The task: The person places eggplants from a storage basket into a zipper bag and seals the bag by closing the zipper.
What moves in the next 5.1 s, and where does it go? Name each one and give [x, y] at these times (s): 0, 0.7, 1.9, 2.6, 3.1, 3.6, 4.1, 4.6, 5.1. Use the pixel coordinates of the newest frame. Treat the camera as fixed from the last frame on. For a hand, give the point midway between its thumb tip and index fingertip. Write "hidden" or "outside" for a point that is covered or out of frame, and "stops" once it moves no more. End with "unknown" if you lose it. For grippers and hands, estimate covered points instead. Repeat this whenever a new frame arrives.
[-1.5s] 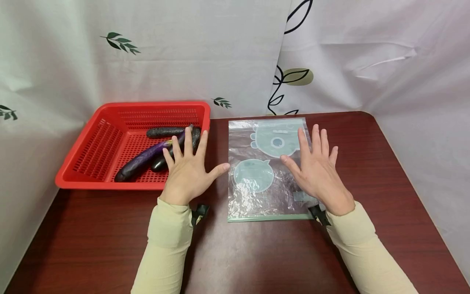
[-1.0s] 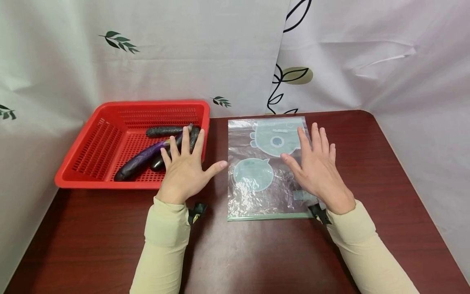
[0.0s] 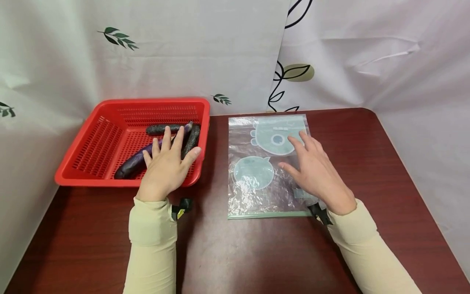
purple eggplant with yellow-green stem: [141, 157] [141, 157] [141, 157] [141, 157] [141, 157] [141, 157] [151, 152] [148, 151] [148, 147]
left hand: [186, 136] [174, 142] [149, 141] [138, 145] [130, 146] [129, 154] [128, 160] [125, 156] [123, 151]
right hand: [284, 152] [275, 172] [271, 212] [276, 221] [279, 218] [280, 216] [279, 214] [278, 211] [277, 207]

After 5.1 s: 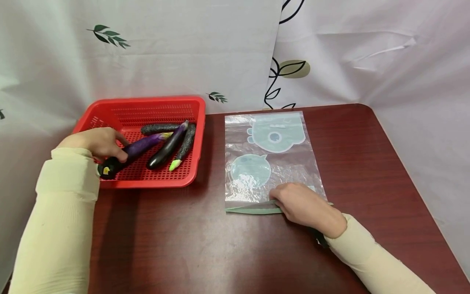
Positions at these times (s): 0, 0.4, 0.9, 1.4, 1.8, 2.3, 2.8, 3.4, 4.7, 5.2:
purple eggplant with yellow-green stem: [138, 148] [137, 141] [139, 136] [150, 140] [161, 150] [173, 162] [190, 173] [208, 183] [229, 198] [236, 197]
left hand: [118, 152] [116, 146] [119, 145] [128, 152] [140, 162] [153, 174] [168, 183] [185, 194] [209, 206] [218, 205]
right hand: [275, 205] [272, 200] [273, 203] [273, 203] [270, 201] [269, 199] [268, 195] [267, 193] stops

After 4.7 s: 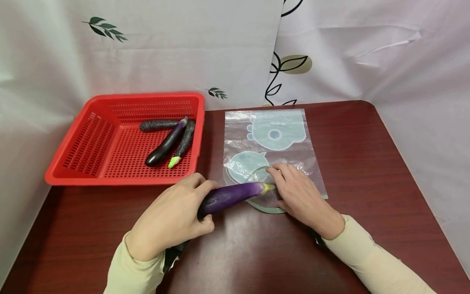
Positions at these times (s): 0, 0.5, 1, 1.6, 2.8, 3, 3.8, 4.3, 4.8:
purple eggplant with yellow-green stem: [229, 196] [236, 196] [240, 190] [249, 184] [259, 179] [262, 178] [268, 175] [272, 175] [278, 170]
left hand: [209, 204] [218, 203] [225, 197] [234, 194] [243, 189] [247, 191] [257, 190] [262, 188] [263, 181]
right hand: [269, 189] [269, 188] [271, 185] [269, 185] [275, 175] stops

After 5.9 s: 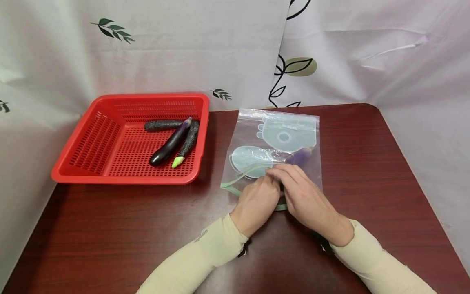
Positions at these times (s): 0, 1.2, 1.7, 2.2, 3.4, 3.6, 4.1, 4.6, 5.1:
left hand: [273, 182] [273, 198] [259, 191] [229, 170] [162, 135] [158, 136] [155, 139] [159, 149] [159, 153]

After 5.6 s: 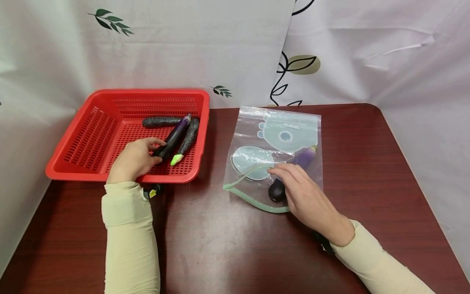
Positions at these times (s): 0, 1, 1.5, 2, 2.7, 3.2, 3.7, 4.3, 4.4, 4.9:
dark, nearly black eggplant: [173, 140] [170, 139] [168, 137] [165, 134] [162, 128] [162, 127] [164, 128] [170, 135] [171, 136] [179, 145]
left hand: [156, 151] [154, 148] [150, 146] [144, 142] [137, 138] [136, 137] [139, 138] [141, 146] [142, 147] [146, 156]

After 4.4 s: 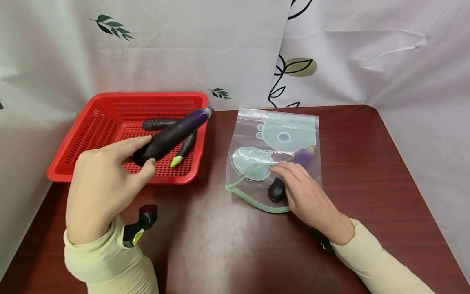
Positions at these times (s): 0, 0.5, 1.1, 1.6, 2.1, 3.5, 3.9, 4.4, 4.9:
dark, nearly black eggplant: [172, 136] [179, 145] [192, 155] [199, 162] [204, 175] [221, 190] [225, 189] [231, 190] [235, 191]
left hand: [142, 149] [147, 156] [158, 168] [164, 175] [167, 187] [190, 199] [199, 198] [208, 200] [217, 199]

